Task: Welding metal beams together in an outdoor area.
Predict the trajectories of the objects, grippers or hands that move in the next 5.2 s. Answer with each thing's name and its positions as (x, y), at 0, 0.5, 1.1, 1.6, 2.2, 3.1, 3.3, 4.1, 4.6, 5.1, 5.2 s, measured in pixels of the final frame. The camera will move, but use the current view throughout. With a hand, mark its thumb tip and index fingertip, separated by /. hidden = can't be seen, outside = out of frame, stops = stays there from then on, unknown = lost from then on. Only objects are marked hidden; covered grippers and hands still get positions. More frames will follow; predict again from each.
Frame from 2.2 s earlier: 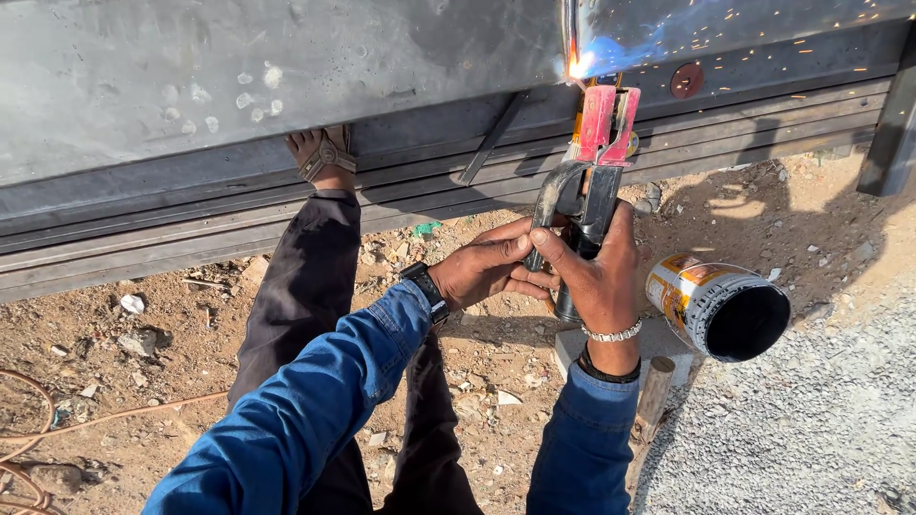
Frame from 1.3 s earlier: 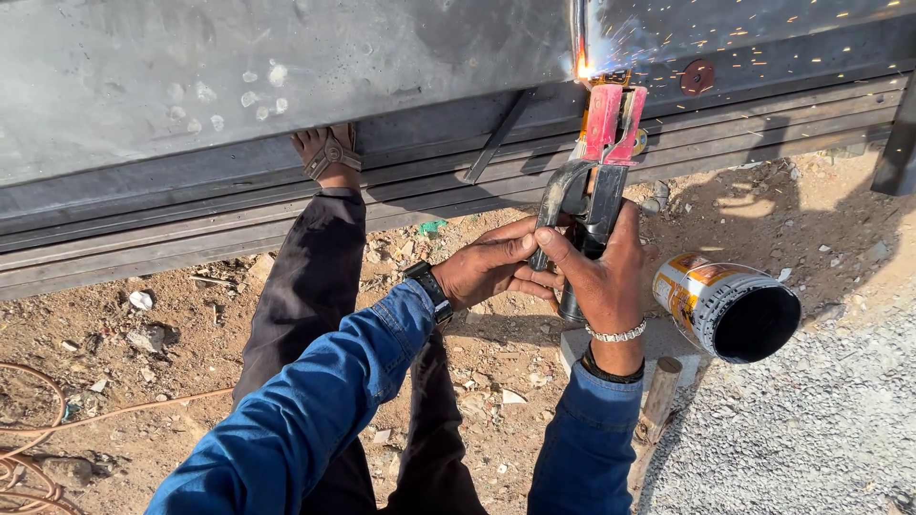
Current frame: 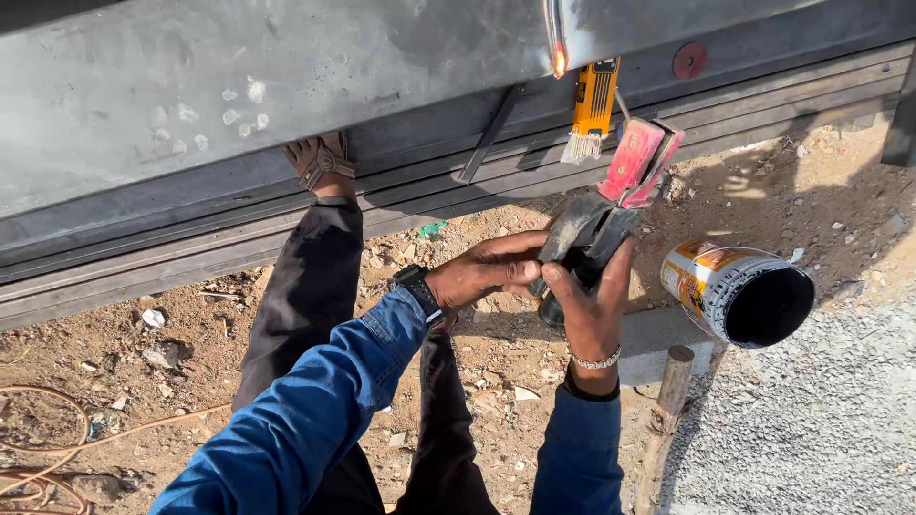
red and black electrode holder: (608, 217) (533, 292) (512, 323) (454, 254) (420, 253) (452, 281) (461, 326) (504, 321) (490, 355) (509, 347) (496, 346)
L-shaped metal chipping hammer: (491, 133) (491, 133) (491, 133) (491, 133) (473, 158) (590, 290) (684, 216) (836, 22) outside (736, 40) (797, 56)
left hand: (537, 266)/(559, 238) (495, 353)/(502, 325) (438, 340)/(430, 330) (436, 311)/(414, 284) (412, 305)/(383, 284) (451, 327)/(422, 313) (467, 375)/(453, 376) (383, 65)/(357, 54) (438, 245)/(416, 236) (516, 391)/(501, 396) (502, 376)/(491, 379)
right hand: (547, 266)/(592, 223) (510, 305)/(514, 292) (521, 324)/(505, 316) (463, 271)/(441, 267) (457, 172)/(471, 168) (566, 315)/(558, 317) (604, 301)/(606, 301) (690, 172)/(676, 177) (633, 127)/(631, 155) (633, 184)/(629, 208) (647, 218)/(643, 208)

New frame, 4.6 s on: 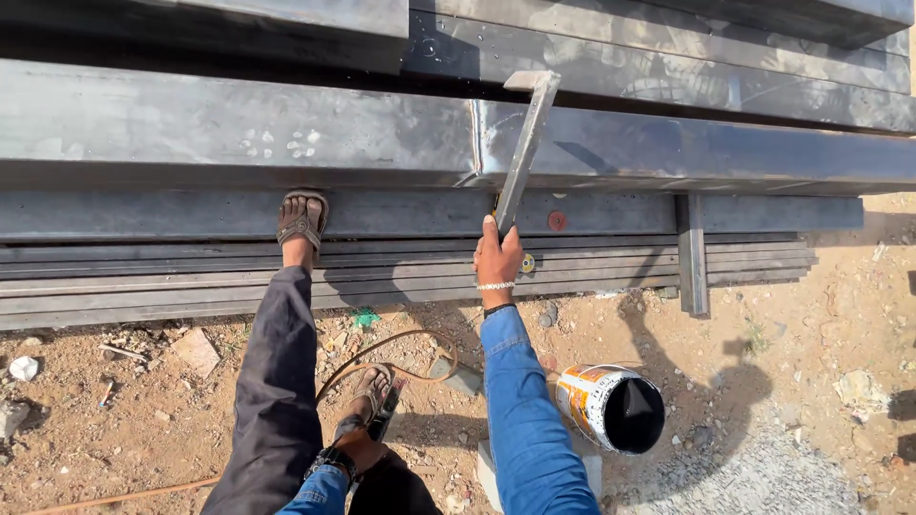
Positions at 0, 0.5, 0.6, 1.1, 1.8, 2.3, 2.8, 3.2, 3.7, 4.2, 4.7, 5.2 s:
red and black electrode holder: (384, 415) (401, 416) (389, 418) (338, 423) (296, 405) (264, 389) (200, 439) (286, 406) (317, 410) (272, 384) (305, 381) (287, 370)
L-shaped metal chipping hammer: (524, 154) (529, 181) (547, 184) (569, 223) (531, 239) (535, 229) (563, 203) (518, 189) (518, 197) (547, 244) (544, 231) (527, 273)
left hand: (356, 307)/(338, 301) (403, 460)/(387, 472) (391, 447)/(380, 455) (347, 449)/(341, 459) (304, 430)/(304, 445) (270, 418)/(275, 425) (218, 463)/(225, 472) (297, 448)/(300, 455) (324, 445)/(327, 452) (285, 421)/(281, 433) (306, 419)/(307, 431) (296, 402)/(301, 412)
right hand: (488, 218)/(489, 237) (487, 245)/(487, 265) (490, 254)/(491, 255) (501, 276)/(501, 278) (486, 281)/(485, 292) (488, 278)/(494, 283) (515, 259)/(518, 270) (491, 252)/(504, 256) (496, 257)/(502, 265) (515, 308)/(520, 319) (515, 287)/(526, 293) (507, 324)/(506, 332)

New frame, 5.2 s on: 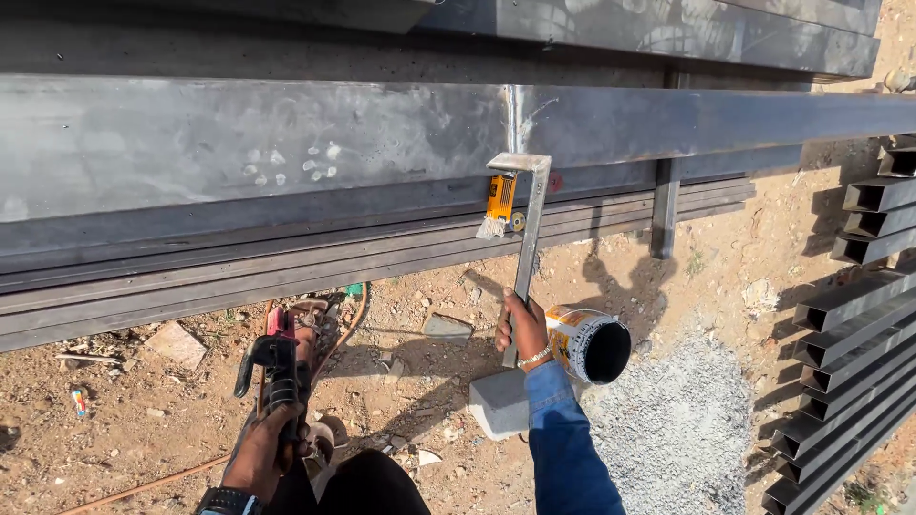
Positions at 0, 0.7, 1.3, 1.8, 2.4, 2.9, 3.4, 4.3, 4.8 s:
red and black electrode holder: (278, 372) (295, 361) (306, 390) (331, 381) (346, 376) (302, 438) (285, 448) (371, 315) (413, 300)
L-shaped metal chipping hammer: (530, 243) (506, 168) (542, 107) (631, 101) (476, 190) (517, 185) (498, 167) (401, 385) (433, 340)
left hand: (296, 404)/(302, 413) (307, 395)/(317, 413) (327, 418)/(331, 424) (355, 414)/(353, 420) (365, 410)/(359, 419) (322, 486)/(319, 484) (315, 498)/(309, 484) (388, 365)/(377, 371) (421, 344)/(402, 344)
right hand: (508, 295)/(506, 302) (522, 197)/(493, 225) (546, 144)/(505, 161) (603, 163)/(561, 142) (450, 244)/(449, 261) (456, 205)/(456, 217) (448, 199)/(449, 209) (398, 424)/(405, 437) (417, 375)/(419, 395)

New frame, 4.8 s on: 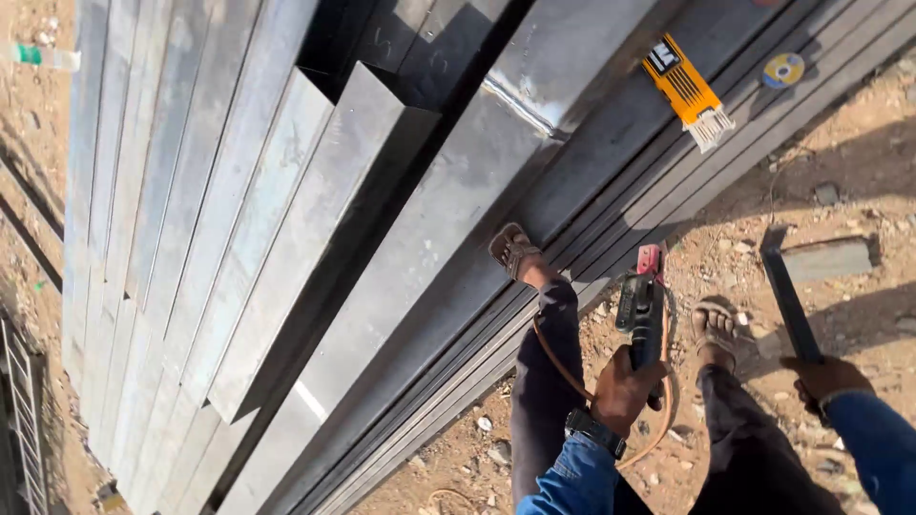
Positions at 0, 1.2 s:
red and black electrode holder: (646, 315) (582, 276)
L-shaped metal chipping hammer: (790, 308) (618, 158)
left hand: (667, 363)/(654, 362) (588, 321)/(579, 320)
right hand: (782, 358)/(797, 383) (622, 187)/(631, 169)

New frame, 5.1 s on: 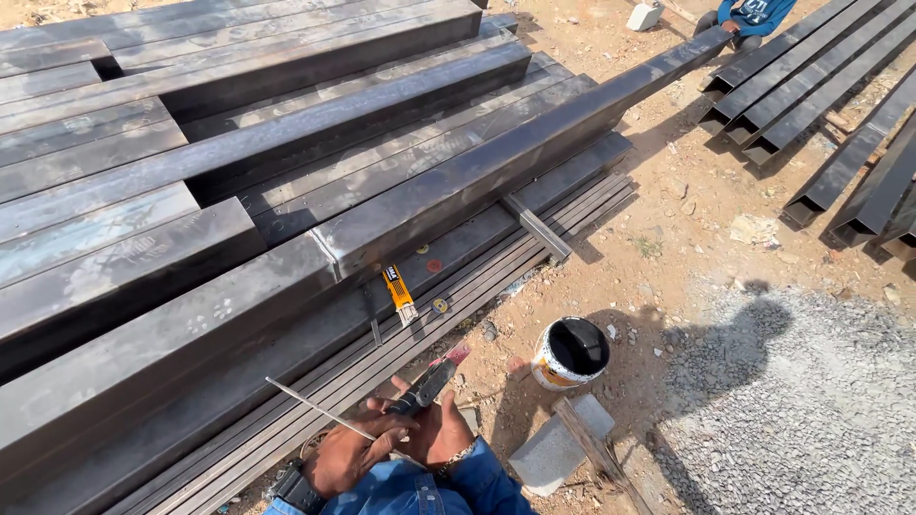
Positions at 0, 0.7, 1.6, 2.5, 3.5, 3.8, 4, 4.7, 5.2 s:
red and black electrode holder: (425, 388) (418, 362) (370, 420) (373, 429) (375, 434) (373, 429) (371, 432) (443, 396) (462, 322)
long welding electrode rod: (336, 418) (221, 399) (183, 463) (146, 468) (171, 458) (178, 460) (178, 458) (266, 385) (335, 264)
left hand: (397, 433)/(410, 421) (230, 447)/(246, 420) (217, 453)/(205, 450) (207, 448)/(194, 445) (231, 445)/(217, 448) (237, 444)/(223, 444) (233, 444)/(219, 445) (268, 390)/(237, 397) (332, 270)/(299, 287)
right hand: (457, 387)/(394, 376) (417, 398)/(410, 356) (381, 430)/(367, 426) (372, 436)/(367, 436) (371, 462)/(373, 431) (362, 448)/(370, 426) (360, 450)/(366, 428) (454, 375)/(425, 392) (480, 309)/(443, 328)

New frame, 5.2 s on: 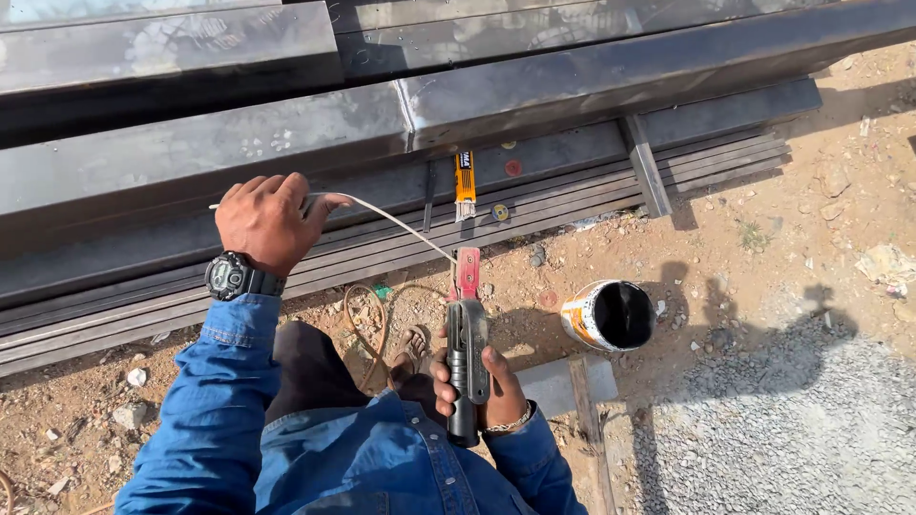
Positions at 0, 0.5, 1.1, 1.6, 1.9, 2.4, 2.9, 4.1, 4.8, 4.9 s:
red and black electrode holder: (467, 346) (475, 279) (458, 201) stops
long welding electrode rod: (351, 200) (430, 160) (436, 129) stops
left hand: (346, 203)/(297, 207) (392, 205)/(387, 199) (432, 218)/(460, 221) (436, 219)/(461, 223) (433, 215)/(461, 216) (436, 217)/(460, 219) (436, 220)/(461, 220) (437, 221)/(461, 222) (440, 227)/(463, 233) (439, 225)/(463, 229)
right hand: (494, 349)/(443, 334) (465, 282)/(466, 269) (431, 227)/(467, 201) (430, 223)/(464, 198) (427, 221)/(465, 199) (429, 223)/(467, 198) (427, 223)/(466, 201) stops

